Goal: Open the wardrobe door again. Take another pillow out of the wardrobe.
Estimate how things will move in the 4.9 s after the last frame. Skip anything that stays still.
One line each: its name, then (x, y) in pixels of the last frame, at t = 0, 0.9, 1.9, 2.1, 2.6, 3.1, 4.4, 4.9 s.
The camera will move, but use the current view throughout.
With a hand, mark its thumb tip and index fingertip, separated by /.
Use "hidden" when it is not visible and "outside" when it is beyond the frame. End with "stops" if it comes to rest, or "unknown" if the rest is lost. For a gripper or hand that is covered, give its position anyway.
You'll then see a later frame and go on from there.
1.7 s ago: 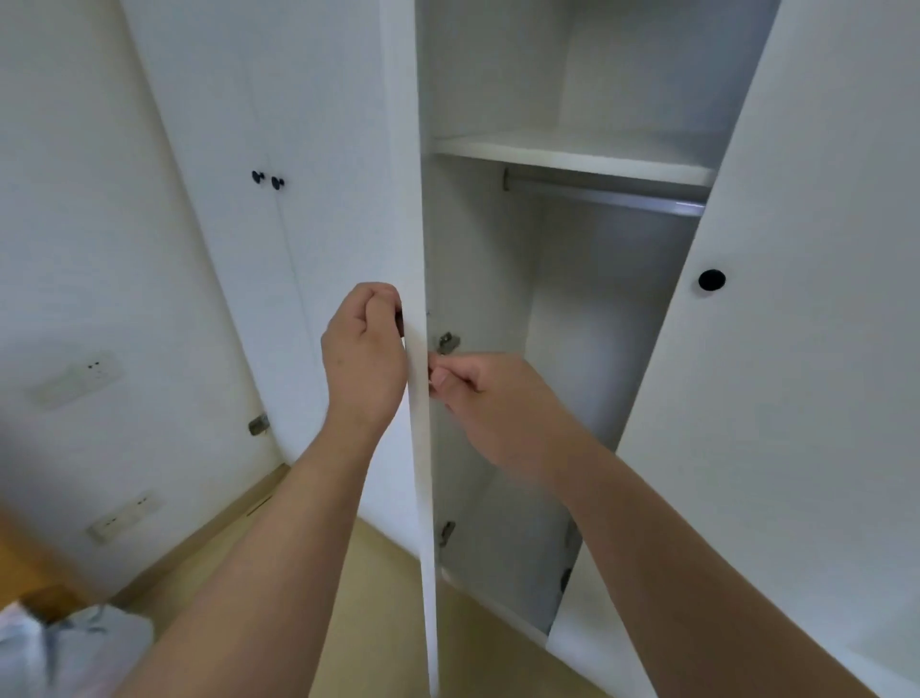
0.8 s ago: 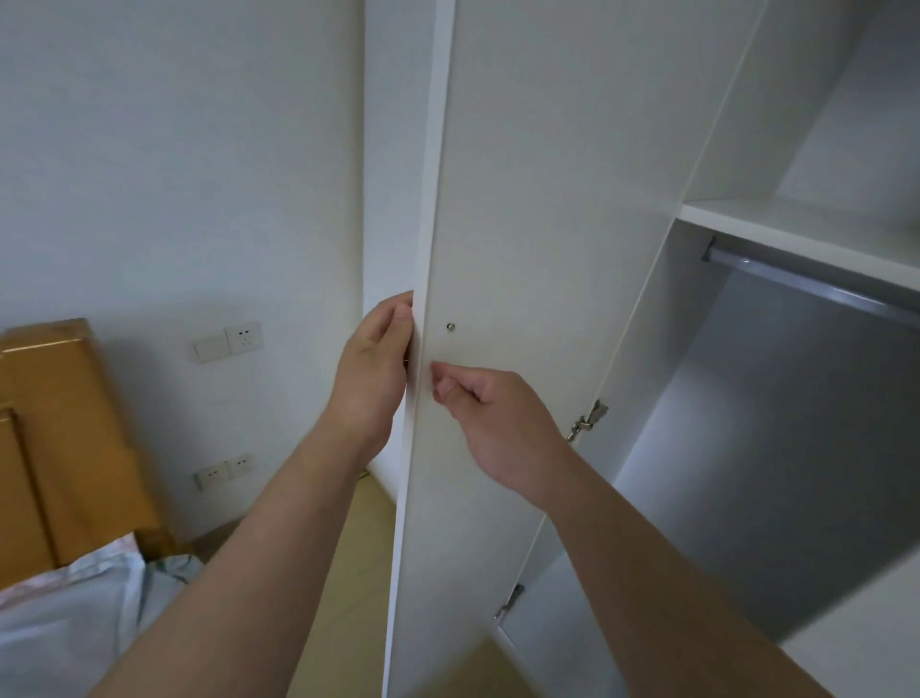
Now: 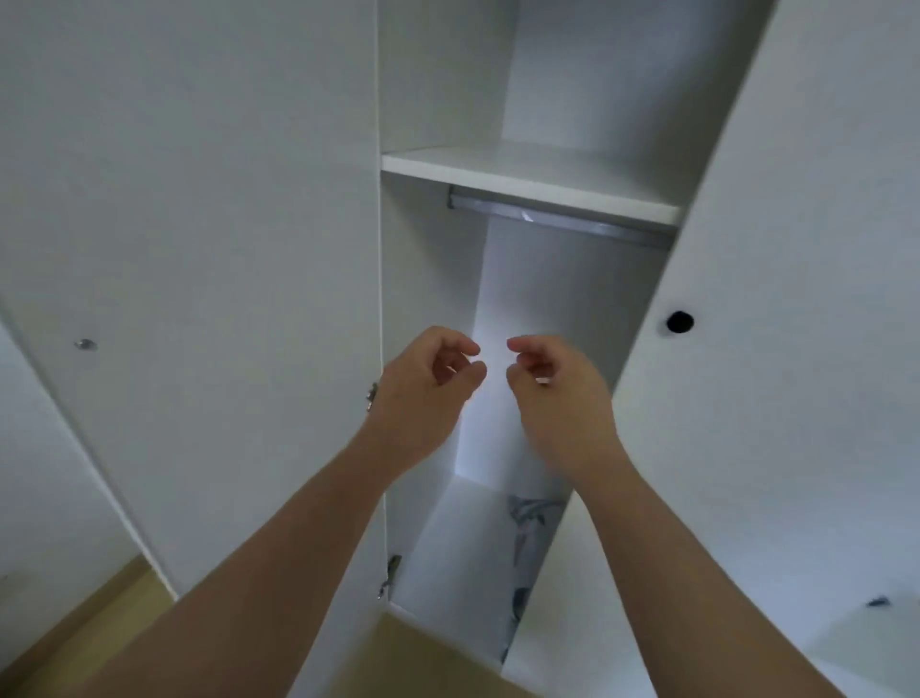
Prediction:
white wardrobe door with black knob: (776, 360) (848, 332) outside outside outside outside stops
white floral pillow: (532, 540) (532, 540) (532, 540) (532, 540) (532, 540) (532, 540) (532, 540) (570, 622)
left hand: (475, 369)/(475, 356) (590, 356)/(605, 354) outside outside outside (749, 667)/(761, 687) (539, 657)/(536, 666) (541, 654)/(517, 645)
right hand: (518, 365)/(508, 343) (660, 342)/(671, 342) outside unknown

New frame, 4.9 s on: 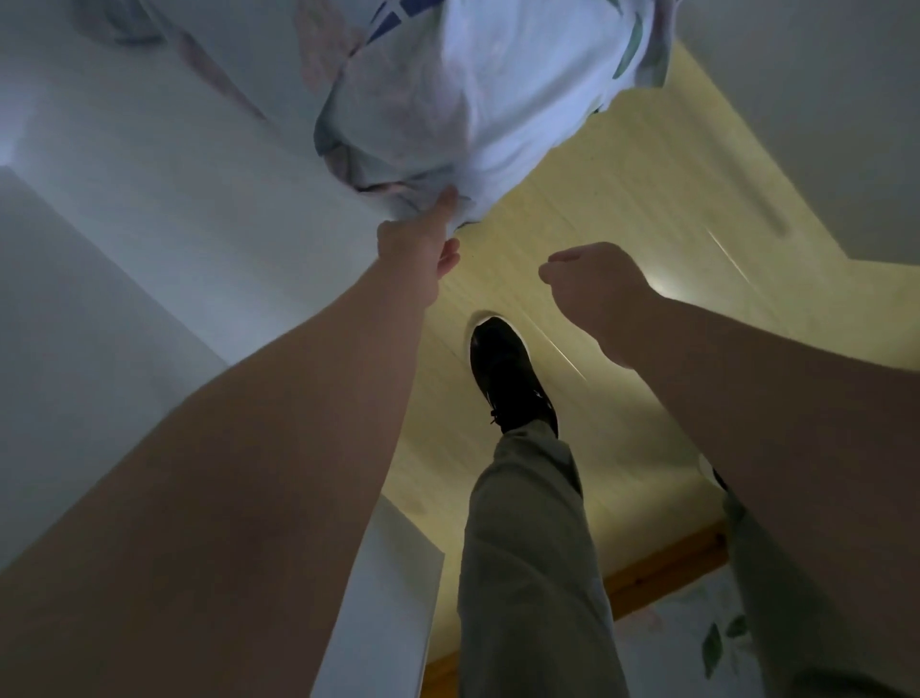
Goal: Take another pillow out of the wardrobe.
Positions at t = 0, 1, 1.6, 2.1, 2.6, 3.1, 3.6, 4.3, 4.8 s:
right hand: (549, 268)/(542, 269) outside/(876, 423) unknown

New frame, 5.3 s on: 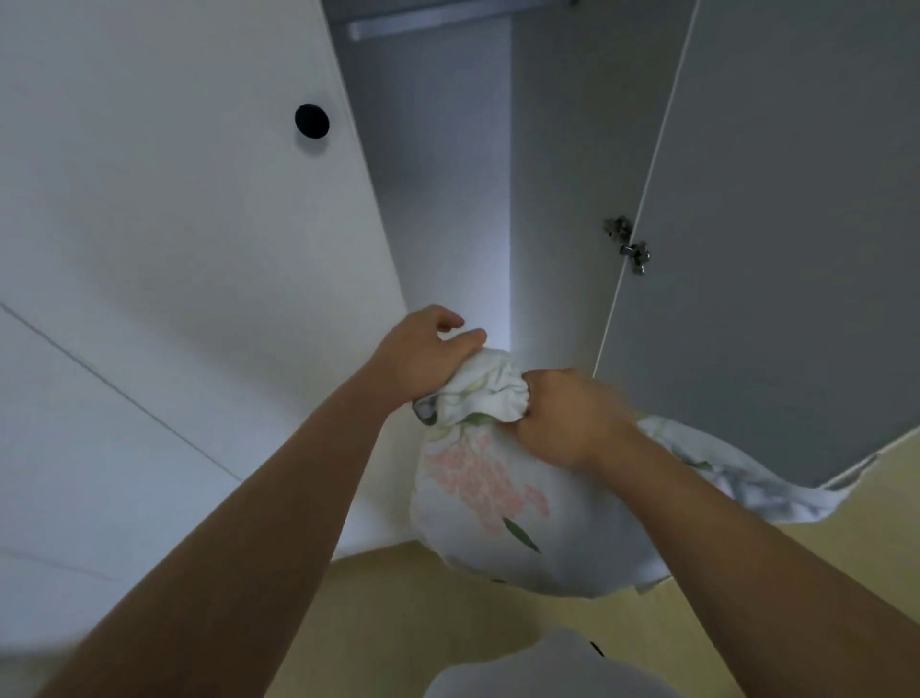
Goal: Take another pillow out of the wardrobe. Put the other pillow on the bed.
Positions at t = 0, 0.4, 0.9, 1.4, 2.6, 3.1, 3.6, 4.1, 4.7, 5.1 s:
white wardrobe door with black knob: (776, 245) (776, 245) (776, 245) (837, 264) (534, 186) (514, 162) (531, 157) (531, 157) hidden hidden
white floral pillow: (546, 489) (612, 560) (656, 595) (640, 571) (460, 494) (451, 460) (457, 468) (585, 467) outside outside
left hand: (482, 332)/(465, 320) (556, 450)/(555, 428) (646, 517)/(635, 503) (632, 509)/(621, 486) (441, 433)/(426, 434) (420, 411)/(411, 408) (427, 413)/(412, 411) (576, 393)/(567, 384) outside outside
right hand: (503, 408)/(522, 414) (567, 470)/(590, 465) (810, 512)/(856, 485) (842, 440)/(871, 430) (456, 330)/(454, 296) (445, 314)/(430, 266) (464, 327)/(462, 305) (699, 508)/(697, 419) outside outside

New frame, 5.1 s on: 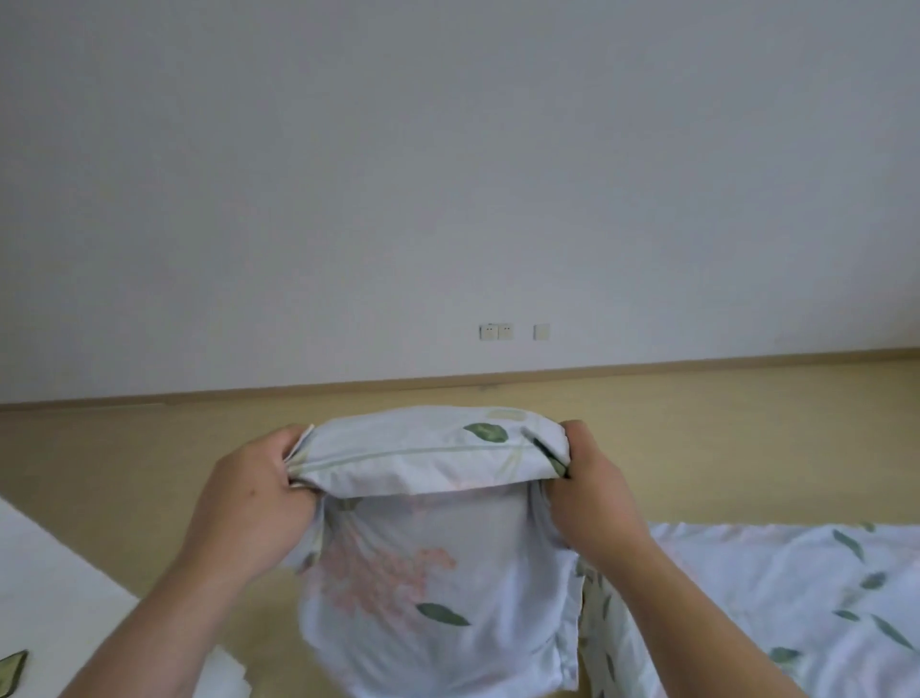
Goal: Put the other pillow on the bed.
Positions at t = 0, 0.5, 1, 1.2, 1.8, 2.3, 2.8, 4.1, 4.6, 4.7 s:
white floral pillow: (438, 554) (482, 349) (584, 276) (615, 255) (701, 246) (860, 215) outside outside outside outside
left hand: (326, 485)/(359, 438) (425, 310)/(434, 295) (589, 259)/(596, 226) (626, 246)/(638, 219) (752, 214)/(747, 224) (882, 189)/(883, 191) outside unknown
right hand: (555, 476)/(548, 458) (564, 325)/(556, 307) (632, 254)/(633, 247) (660, 233)/(660, 227) (743, 241)/(777, 253) (862, 230)/(858, 236) outside outside outside unknown

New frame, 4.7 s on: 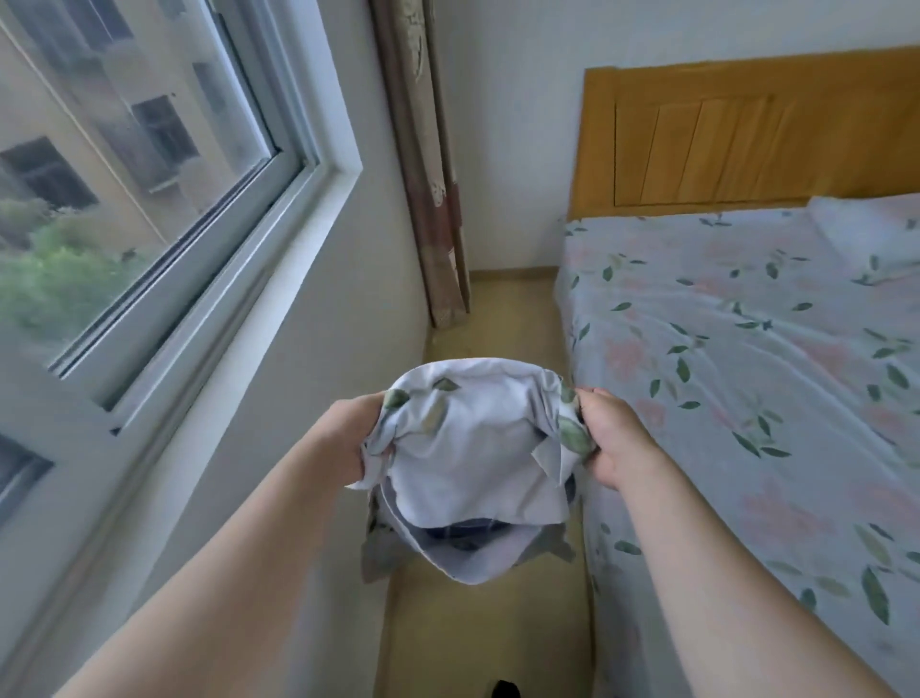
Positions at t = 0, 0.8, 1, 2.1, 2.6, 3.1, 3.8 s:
white floral pillow: (471, 463) (496, 188) (525, 166) (768, 56) (733, 201) (724, 215) (710, 203)
left hand: (404, 417)/(397, 419) (495, 142)/(497, 150) (541, 119)/(538, 128) (750, 50)/(764, 37) (665, 202)/(682, 203) (656, 206)/(664, 209) (639, 202)/(637, 209)
right hand: (555, 397)/(547, 395) (551, 193)/(551, 190) (572, 171)/(573, 170) (783, 66)/(794, 66) (686, 243)/(688, 237) (681, 253)/(676, 258) (657, 238)/(660, 245)

